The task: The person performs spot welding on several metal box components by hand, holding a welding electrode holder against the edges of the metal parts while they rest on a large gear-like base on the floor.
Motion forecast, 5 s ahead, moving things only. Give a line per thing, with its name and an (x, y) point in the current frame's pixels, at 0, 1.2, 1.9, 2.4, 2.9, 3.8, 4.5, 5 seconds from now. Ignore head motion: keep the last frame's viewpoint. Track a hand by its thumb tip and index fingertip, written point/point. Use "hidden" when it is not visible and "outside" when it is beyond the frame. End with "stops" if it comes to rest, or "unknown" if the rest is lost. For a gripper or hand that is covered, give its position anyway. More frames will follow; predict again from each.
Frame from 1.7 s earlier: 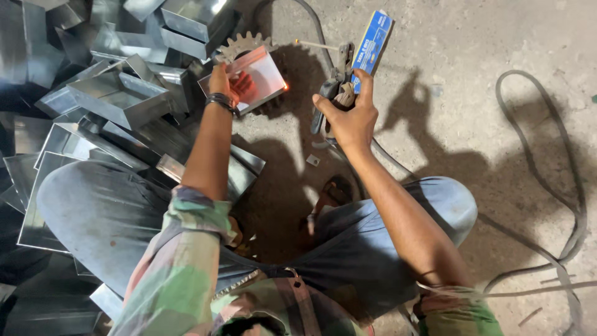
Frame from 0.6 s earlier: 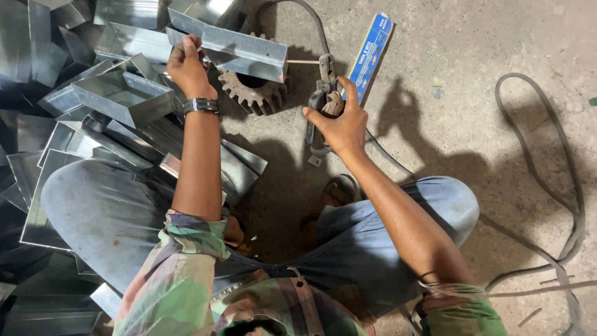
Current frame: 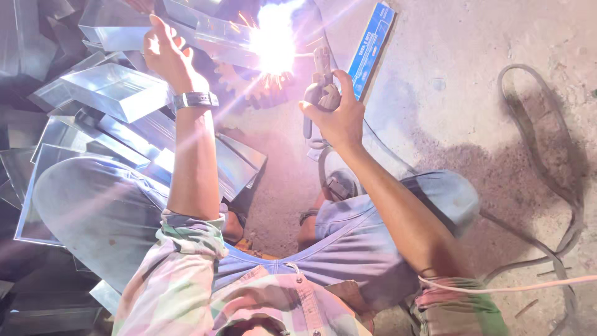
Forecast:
welding electrode holder: (321, 90) (331, 81) (320, 89) (320, 92) (319, 93) (362, 54) (428, 46) (425, 51)
sheet metal box: (233, 45) (233, 41) (241, 63) (240, 65) (240, 65) (240, 65) (258, 87) hidden
left hand: (153, 18)/(166, 30) (217, 36)/(216, 29) (248, 49)/(251, 42) unknown
right hand: (302, 105)/(333, 72) (310, 93)/(347, 65) (301, 103)/(335, 71) (301, 104)/(333, 74) (301, 106)/(334, 75) (344, 67)/(381, 41) (413, 47)/(447, 38) (413, 49)/(445, 41)

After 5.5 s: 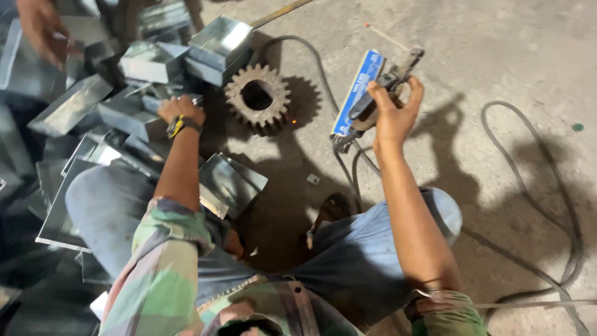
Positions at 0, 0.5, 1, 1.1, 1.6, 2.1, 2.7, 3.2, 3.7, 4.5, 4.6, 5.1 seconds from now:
welding electrode holder: (384, 91) (377, 95) (356, 99) (352, 101) (327, 113) (321, 112) (325, 111) (324, 110) (328, 108) (321, 114) stops
sheet metal box: (138, 114) (115, 120) (230, 79) (250, 81) (256, 76) (256, 76) (256, 76) (256, 76) (244, 82) (258, 71) stops
left hand: (198, 110)/(185, 105) (164, 100)/(155, 101) (255, 81)/(251, 81) (277, 85)/(272, 83) (223, 90)/(212, 93) (195, 86)/(181, 85) (197, 85)/(183, 82) (206, 87)/(192, 85) (233, 75)/(225, 70) (223, 68)/(215, 71) (211, 69)/(202, 70) (201, 64)/(187, 63)
right hand: (373, 89)/(404, 76) (367, 93)/(394, 80) (342, 102)/(373, 85) (333, 105)/(364, 87) (310, 121)/(340, 97) (306, 121)/(334, 97) (309, 123)/(334, 101) (308, 121)/(333, 97) (312, 116)/(344, 95) (306, 125)/(333, 101) stops

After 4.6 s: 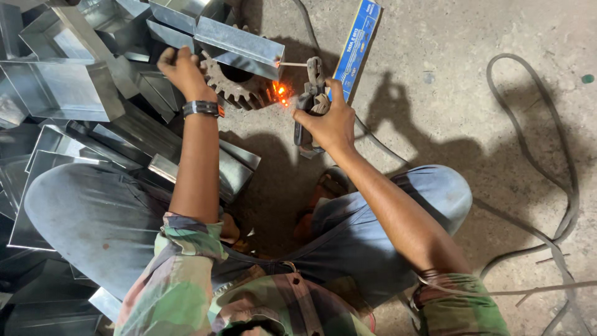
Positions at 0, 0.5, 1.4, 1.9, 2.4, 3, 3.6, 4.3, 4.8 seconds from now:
welding electrode holder: (312, 99) (316, 96) (319, 90) (314, 100) (312, 98) (315, 99) (318, 95) (327, 87) (330, 86)
sheet metal box: (239, 49) (239, 49) (234, 52) (237, 68) (238, 66) (238, 66) (238, 66) (240, 68) (236, 79)
left hand: (185, 47)/(174, 49) (172, 43)/(156, 42) (230, 32)/(228, 28) (254, 57)/(254, 46) outside/(186, 6) outside/(172, 1) outside/(194, 0) (241, 83)/(242, 72) (229, 64)/(228, 53)
right hand: (296, 111)/(325, 82) (297, 109)/(324, 85) (302, 102)/(333, 75) (296, 110)/(328, 82) (295, 111)/(325, 84) (296, 113)/(319, 91) (301, 106)/(328, 82) (307, 97)/(341, 74) (310, 94)/(349, 81)

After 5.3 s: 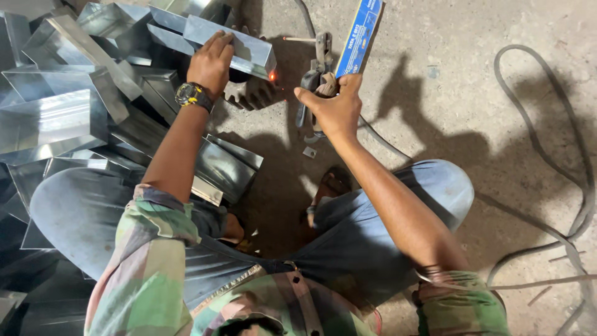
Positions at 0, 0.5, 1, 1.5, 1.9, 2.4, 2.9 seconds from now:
welding electrode holder: (319, 78) (304, 89) (302, 90) (303, 88) (306, 90) (302, 87) (314, 72)
left hand: (226, 52)/(229, 46) (172, 19)/(170, 7) outside/(147, 13) outside/(147, 10) (146, 3)/(141, 7) (152, 4)/(144, 8) (189, 34)/(174, 33)
right hand: (299, 88)/(340, 84) (287, 105)/(323, 90) (287, 105)/(322, 90) (286, 106)/(321, 90) (288, 104)/(320, 89) (287, 104)/(318, 87) (295, 82)/(327, 71)

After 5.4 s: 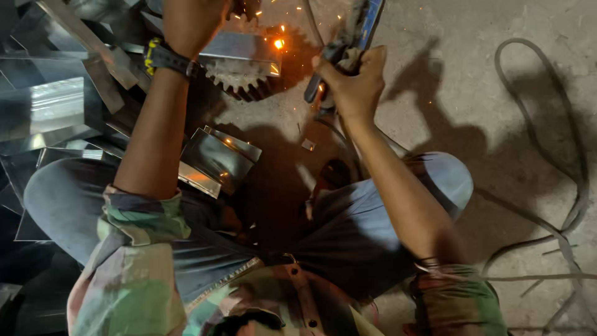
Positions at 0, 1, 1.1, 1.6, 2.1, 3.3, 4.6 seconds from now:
welding electrode holder: (341, 51) (422, 51) (416, 46) (392, 46) (385, 48) (320, 75) (315, 72)
sheet metal box: hidden outside outside outside outside (245, 21) (244, 20)
right hand: (318, 59)/(356, 63) (417, 39)/(438, 56) (409, 41)/(432, 57) (383, 40)/(411, 49) (377, 41)/(404, 47) (302, 84)/(336, 73) (296, 87)/(330, 73)

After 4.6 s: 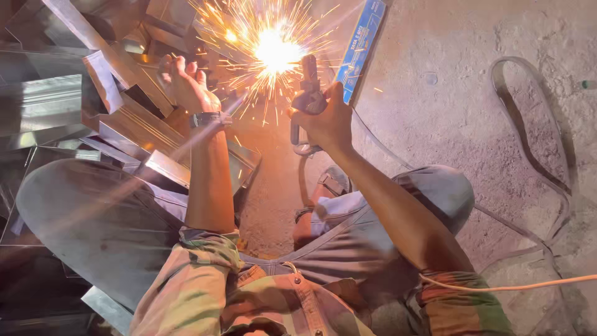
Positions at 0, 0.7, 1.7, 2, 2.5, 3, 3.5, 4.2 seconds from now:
welding electrode holder: (309, 97) (319, 82) (311, 89) (308, 90) (306, 89) (306, 89) (298, 87) (314, 86)
sheet metal box: (238, 45) (234, 44) (244, 58) (243, 56) (243, 56) (243, 56) (243, 56) (238, 54)
left hand: (179, 60)/(167, 58) (205, 48)/(197, 53) (233, 26)/(237, 17) (210, 12)/(209, 4) (196, 3)/outside (198, 10)/(193, 9) (227, 33)/(216, 13) (242, 58)/(242, 35)
right hand: (290, 111)/(323, 98) (302, 94)/(331, 76) (293, 98)/(328, 91) (290, 99)/(324, 93) (289, 100)/(322, 90) (288, 100)/(321, 95) (288, 110)/(311, 89) (295, 91)/(331, 83)

